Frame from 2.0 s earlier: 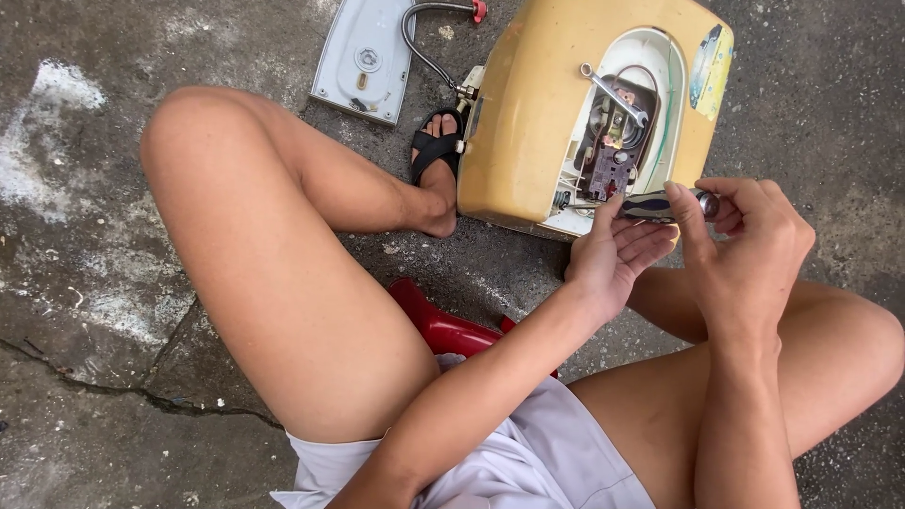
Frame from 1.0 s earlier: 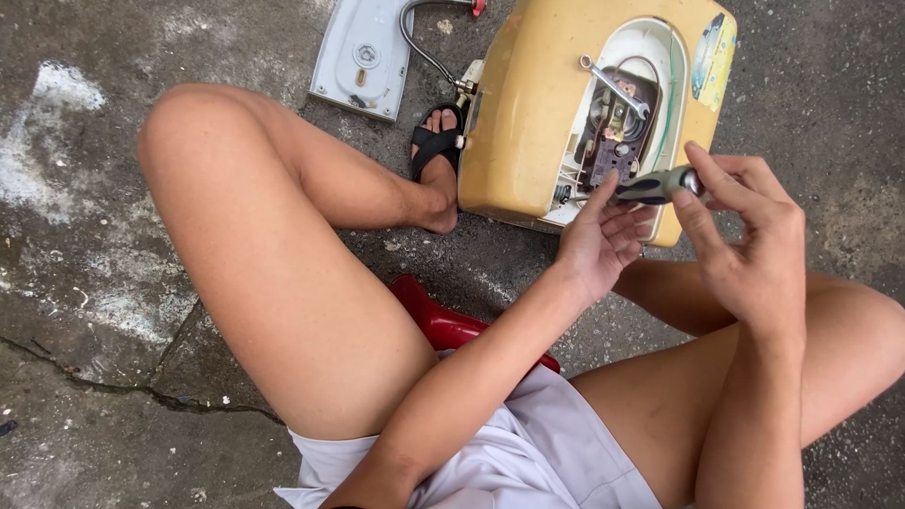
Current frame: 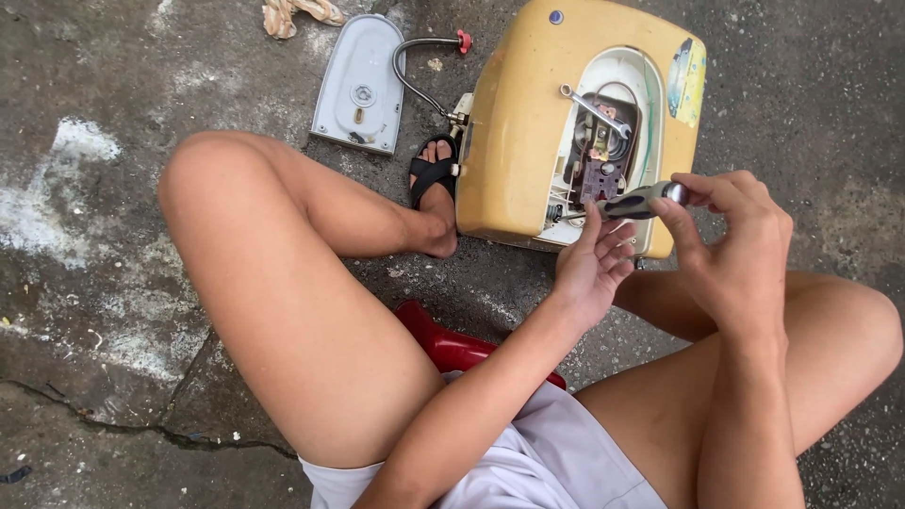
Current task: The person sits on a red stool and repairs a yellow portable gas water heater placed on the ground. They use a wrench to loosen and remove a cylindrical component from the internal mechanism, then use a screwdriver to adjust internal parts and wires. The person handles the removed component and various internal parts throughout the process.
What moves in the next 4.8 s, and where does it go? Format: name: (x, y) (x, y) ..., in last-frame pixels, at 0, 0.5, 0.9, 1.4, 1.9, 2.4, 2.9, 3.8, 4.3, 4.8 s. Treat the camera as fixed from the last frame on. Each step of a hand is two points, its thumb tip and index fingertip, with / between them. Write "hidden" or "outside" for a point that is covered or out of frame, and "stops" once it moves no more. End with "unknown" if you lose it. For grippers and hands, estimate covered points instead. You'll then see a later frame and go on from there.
left hand: (592, 204)/(623, 219) (601, 204)/(621, 220) (597, 196)/(614, 220) (603, 200)/(620, 218) (598, 200)/(616, 214) (562, 200)/(577, 218) (589, 227)/(573, 226) (565, 202)/(558, 204) (556, 200)/(550, 197) (554, 212)/(558, 206)
right hand: (658, 201)/(674, 182) (655, 199)/(664, 170) (655, 221)/(687, 142) (662, 203)/(670, 184) (645, 207)/(668, 191) (630, 203)/(639, 182) (645, 189)/(643, 198) (607, 197)/(620, 189) (621, 187)/(637, 189) (637, 208)/(658, 167)

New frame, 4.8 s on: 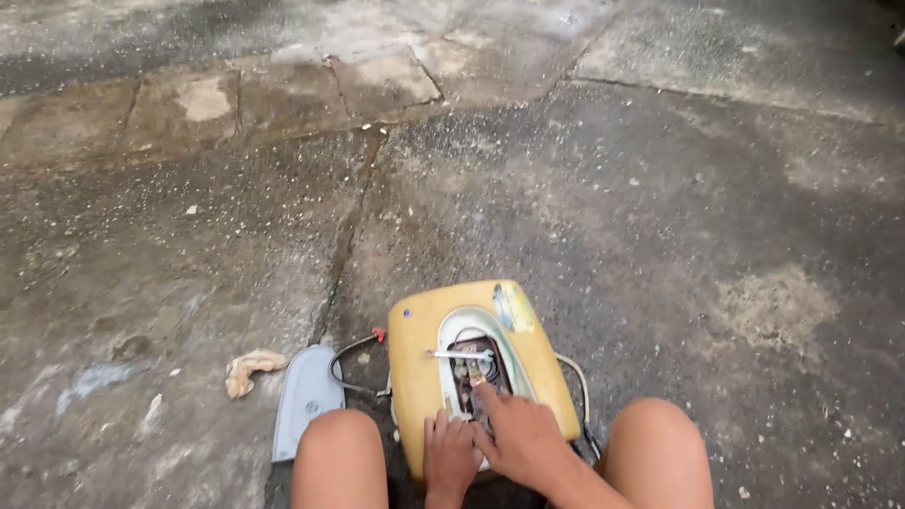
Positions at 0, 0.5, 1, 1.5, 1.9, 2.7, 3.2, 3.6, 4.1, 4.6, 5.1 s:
right hand: (476, 427)/(479, 392) (480, 412)/(486, 382) (475, 409)/(508, 407) (478, 401)/(495, 382) (482, 419)/(485, 377) (477, 427)/(478, 393) (481, 438)/(476, 406) (480, 448)/(473, 415) (477, 436)/(485, 413) (468, 432)/(483, 415) (451, 431)/(479, 417)

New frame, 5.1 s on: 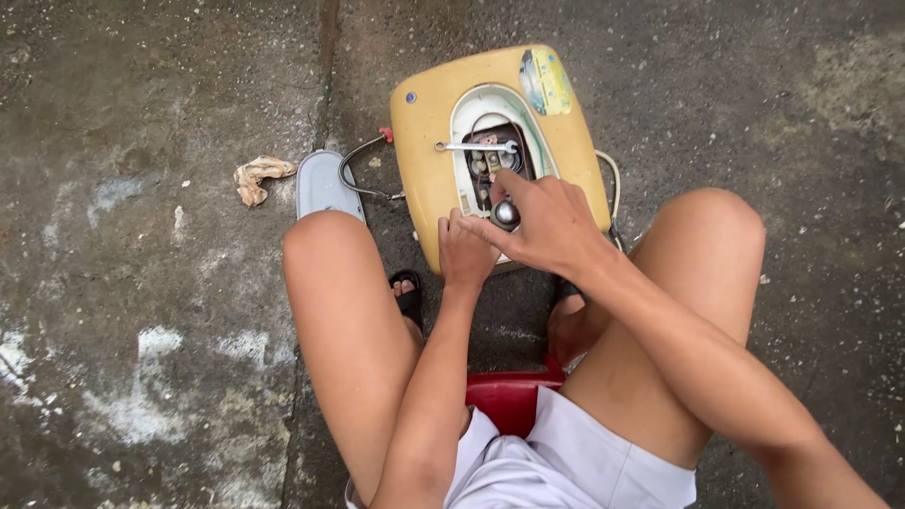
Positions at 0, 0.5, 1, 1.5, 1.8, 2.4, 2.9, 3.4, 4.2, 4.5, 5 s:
grey and black handled screwdriver: (502, 215) (505, 191) (517, 220) (509, 231) (513, 224) (553, 251) (561, 278) (579, 281) (572, 286) (565, 281) (527, 262)
small black plastic clamp: hidden hidden hidden hidden hidden (485, 242) (500, 244) (504, 246) (494, 229) (387, 227) (334, 252)
left hand: (487, 230)/(482, 239) (493, 230)/(486, 232) (497, 232)/(490, 235) (494, 230)/(488, 236) (499, 226)/(490, 240) (488, 267)/(479, 241) (496, 257)/(495, 243) (502, 258)/(497, 252) (502, 230)/(489, 242) (380, 226)/(391, 235) (322, 253)/(344, 262)
right hand: (465, 222)/(499, 206) (488, 200)/(508, 190) (522, 217)/(501, 166) (494, 229)/(498, 191) (504, 226)/(510, 211) (546, 242)/(543, 227) (564, 281)/(562, 262) (587, 286)/(583, 265) (589, 288)/(582, 265) (595, 285)/(586, 264) (573, 271)/(565, 251)

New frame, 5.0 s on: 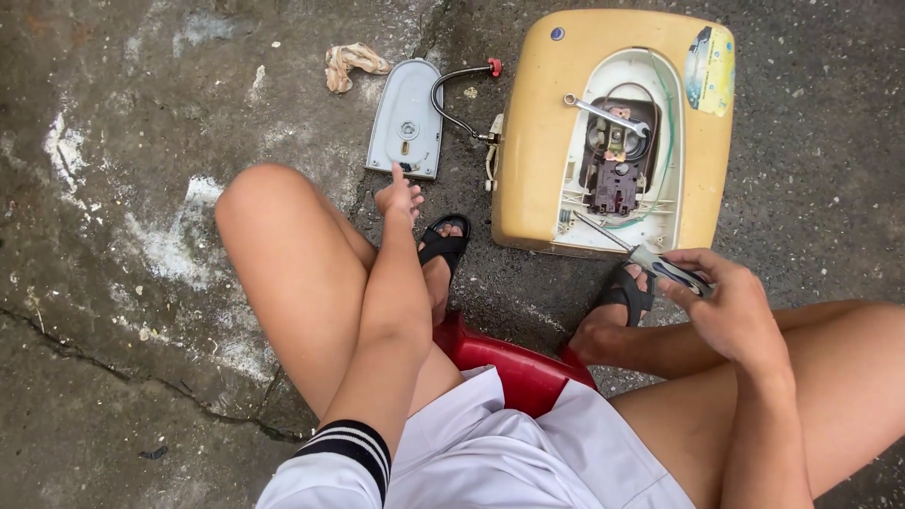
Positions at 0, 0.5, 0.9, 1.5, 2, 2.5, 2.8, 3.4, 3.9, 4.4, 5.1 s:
grey and black handled screwdriver: (643, 257) (687, 242) (745, 237) (681, 220) (598, 164) (592, 181) (592, 181) (587, 303) (528, 292) (533, 279) (512, 251)
silver combination wrench: (608, 116) (608, 116) (608, 116) (615, 55) (566, 92) (628, 97) (673, 112) (765, 131) (720, 129) (680, 100) hidden
left hand: (395, 163)/(411, 181) (445, 203)/(455, 213) (590, 124)/(598, 105) (589, 60)/(585, 60) (555, 86)/(540, 87) (626, 99)/(624, 86) (658, 92)/(627, 81) (590, 316)/(585, 306) (501, 297)/(500, 295) (553, 303)/(540, 295) (555, 233)/(562, 229)
right hand: (665, 283)/(664, 259) (691, 271)/(700, 244) (713, 260)/(710, 233) (636, 251)/(659, 208) (569, 194)/(590, 168) (623, 143)/(642, 93) (647, 109)/(655, 133) (758, 113)/(744, 126) (723, 113)/(725, 131) (700, 83)/(685, 101) (660, 113)/(654, 121)

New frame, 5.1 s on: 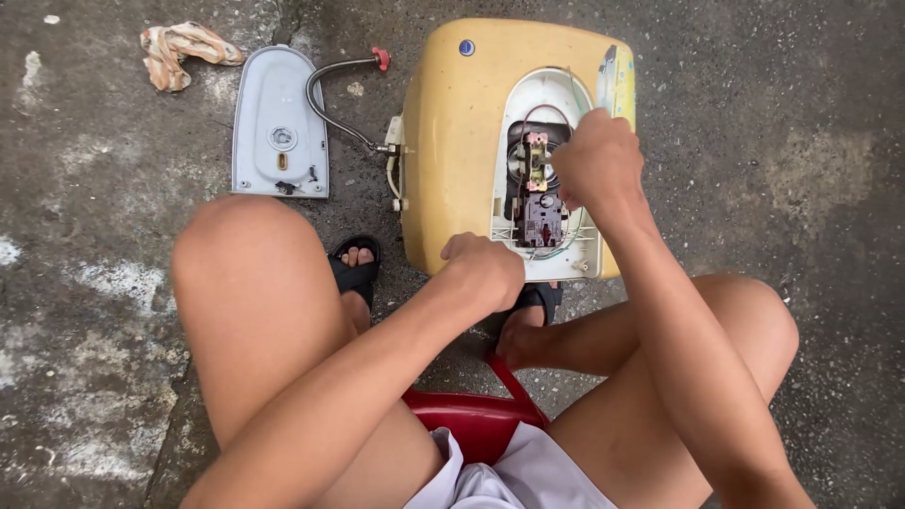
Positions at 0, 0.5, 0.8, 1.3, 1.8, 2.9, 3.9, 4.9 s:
grey and black handled screwdriver: (429, 318) (388, 319) stops
silver combination wrench: hidden hidden hidden (531, 137) (553, 139) (550, 137) (560, 166) (556, 162)
left hand: (491, 289)/(494, 276) (482, 212)/(473, 219) (461, 206)/(467, 211) (542, 166)/(520, 188) (545, 144)/(546, 150) (526, 163)/(521, 164) (548, 184)/(549, 167) (541, 184)/(554, 167)
right hand: (586, 159)/(579, 165) (561, 168)/(574, 164) (566, 159)/(573, 173) (562, 168)/(559, 173) (553, 158)/(559, 157) (562, 126)/(570, 171) (573, 152)/(596, 175) (572, 162)/(579, 172)

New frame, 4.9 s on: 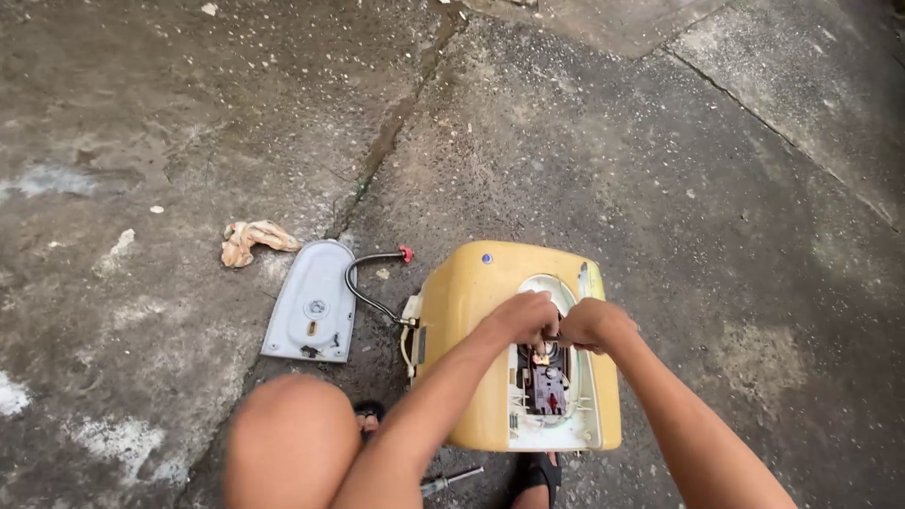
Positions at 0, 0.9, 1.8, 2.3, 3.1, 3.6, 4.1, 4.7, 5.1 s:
grey and black handled screwdriver: (441, 482) (441, 482) (427, 478) (491, 488) (626, 508) (701, 356) (633, 343) (607, 312) (608, 307)
right hand: (569, 337)/(575, 345) (567, 340)/(575, 342) (428, 477)/(430, 501) outside outside (659, 358)/(646, 386) (596, 345)/(607, 359) (578, 349)/(568, 321) (579, 343)/(584, 315)

